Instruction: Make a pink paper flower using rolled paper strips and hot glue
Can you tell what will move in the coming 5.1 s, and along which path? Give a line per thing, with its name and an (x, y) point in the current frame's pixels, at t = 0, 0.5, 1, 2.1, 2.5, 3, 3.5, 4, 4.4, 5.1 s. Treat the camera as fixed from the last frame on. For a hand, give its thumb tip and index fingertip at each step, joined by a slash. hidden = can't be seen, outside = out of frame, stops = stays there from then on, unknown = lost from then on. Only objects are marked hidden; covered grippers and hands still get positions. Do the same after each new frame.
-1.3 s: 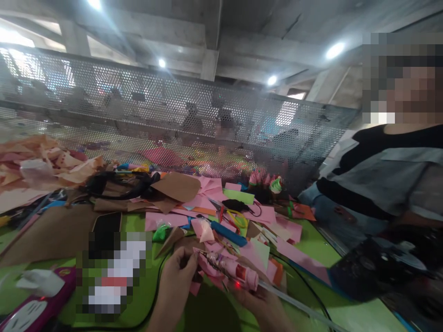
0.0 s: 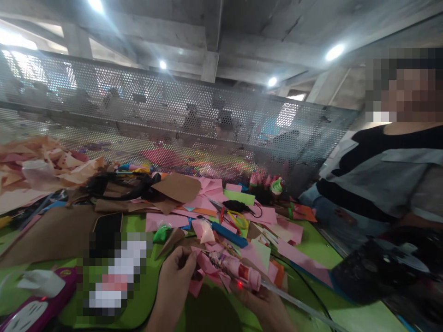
pink hot glue gun: (237, 269) (238, 270) (239, 269) (240, 269) (242, 267) (241, 267) (241, 267) (246, 266) stops
left hand: (201, 250)/(196, 264) (200, 249)/(195, 264) (199, 249)/(194, 264) (196, 248)/(192, 260) (196, 247)/(193, 259) (197, 248)/(193, 259) (196, 248)/(194, 260) (195, 246)/(191, 257) stops
right hand: (231, 280)/(224, 273) (231, 278)/(221, 266) (231, 277)/(223, 265) (232, 275)/(223, 261) (236, 274)/(228, 267) (234, 275)/(225, 262) (234, 276)/(226, 270) (239, 274)/(234, 268) (238, 275)/(231, 270) unknown

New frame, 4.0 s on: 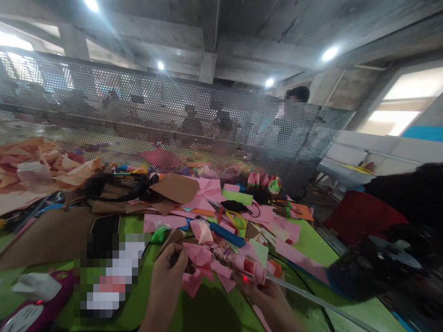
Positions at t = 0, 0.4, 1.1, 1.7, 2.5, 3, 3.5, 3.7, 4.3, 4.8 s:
pink hot glue gun: (243, 265) (242, 265) (242, 265) (242, 265) (242, 265) (240, 267) (243, 264) (245, 263) (244, 263) (310, 275)
left hand: (192, 246)/(189, 258) (192, 246)/(189, 259) (191, 245)/(188, 257) (191, 245)/(188, 255) (191, 247)/(190, 256) (193, 248)/(193, 261) (191, 245)/(187, 256) (190, 244)/(187, 254) (190, 244)/(187, 255) (184, 248)/(179, 250)

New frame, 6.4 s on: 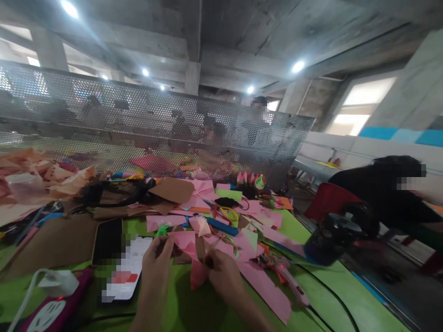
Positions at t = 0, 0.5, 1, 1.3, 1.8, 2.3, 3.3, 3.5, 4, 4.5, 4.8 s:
folded pink paper piece: (183, 243) (191, 247) (200, 253) (201, 253) (202, 251) (202, 251) (204, 253) (204, 253) (204, 254) stops
folded pink paper piece: (199, 272) (224, 251) (209, 260) (210, 260) (211, 259) (211, 259) (213, 260) (213, 260) (212, 262) (212, 264) (212, 266)
left hand: (174, 237)/(173, 243) (184, 238)/(181, 245) (192, 245)/(191, 250) (196, 244)/(195, 248) stops
right hand: (211, 268)/(207, 267) (224, 243)/(223, 241) (205, 248)/(211, 249) (208, 246)/(212, 249) (209, 245)/(213, 247) (210, 246)/(214, 248) (210, 250)/(219, 245) (209, 249)/(218, 242) (209, 248)/(211, 245) (209, 249)/(211, 251) (210, 250)/(212, 252)

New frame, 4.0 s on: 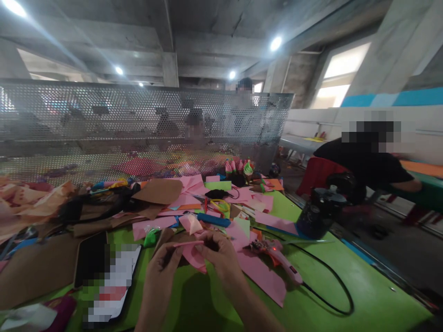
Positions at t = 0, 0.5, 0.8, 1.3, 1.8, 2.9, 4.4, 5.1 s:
left hand: (182, 246)/(183, 245) (183, 246)/(183, 245) (182, 246)/(182, 245) (182, 247)/(181, 248) (185, 246)/(183, 246) (184, 247)/(182, 244) (188, 250)/(187, 251) (190, 250)/(189, 251)
right hand: (196, 246)/(199, 242) (196, 247)/(199, 248) (197, 248)/(200, 249) (195, 250)/(199, 249) (197, 246)/(201, 249) (198, 246)/(203, 249) (197, 250)/(199, 252) (197, 249)/(199, 252)

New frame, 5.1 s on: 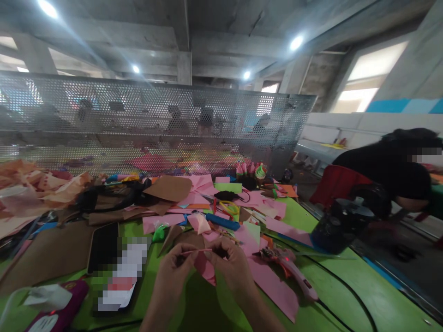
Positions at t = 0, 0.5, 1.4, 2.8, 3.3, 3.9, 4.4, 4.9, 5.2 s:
folded pink paper piece: (203, 261) (203, 260) (206, 258) (208, 258) (208, 257) (208, 257) (209, 256) (209, 253) (212, 249)
folded pink paper piece: (208, 270) (209, 270) (212, 269) (215, 269) (215, 268) (214, 267) (215, 267) (214, 262) (218, 260)
left hand: (199, 252)/(198, 252) (198, 251)/(196, 248) (195, 248)/(193, 249) (195, 248)/(196, 250) (194, 247)/(194, 249) (196, 249)/(194, 249) (194, 247)/(194, 247) (195, 243)/(194, 245) (208, 240)/(206, 237)
right hand: (207, 251)/(208, 254) (206, 250)/(209, 253) (206, 249)/(209, 251) (205, 249)/(210, 252) (206, 249)/(210, 251) (205, 248)/(210, 252) (205, 248)/(208, 249) (205, 245)/(208, 245) (209, 240)/(212, 239)

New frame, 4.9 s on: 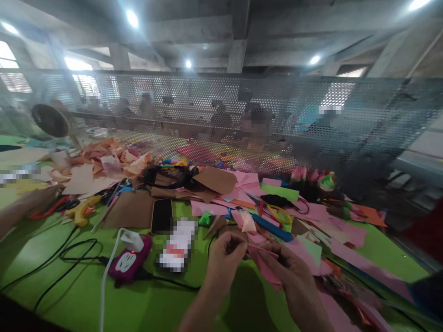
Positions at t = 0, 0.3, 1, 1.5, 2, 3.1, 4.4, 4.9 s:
folded pink paper piece: (264, 260) (268, 258) (264, 247) (266, 250) (265, 249) (267, 248) (263, 246) (262, 245)
folded pink paper piece: (271, 272) (275, 271) (274, 261) (274, 263) (273, 262) (274, 261) (269, 257) (267, 256)
left hand: (249, 244)/(247, 245) (267, 246)/(262, 242) (257, 230)/(255, 233) (262, 239)/(260, 238) (262, 240)/(259, 239) (259, 235)/(256, 236) stops
right hand: (260, 250)/(260, 251) (266, 247)/(265, 246) (264, 236)/(265, 236) (267, 242)/(269, 244) (267, 241)/(270, 245) (269, 239)/(270, 243) (262, 237)/(266, 238) unknown

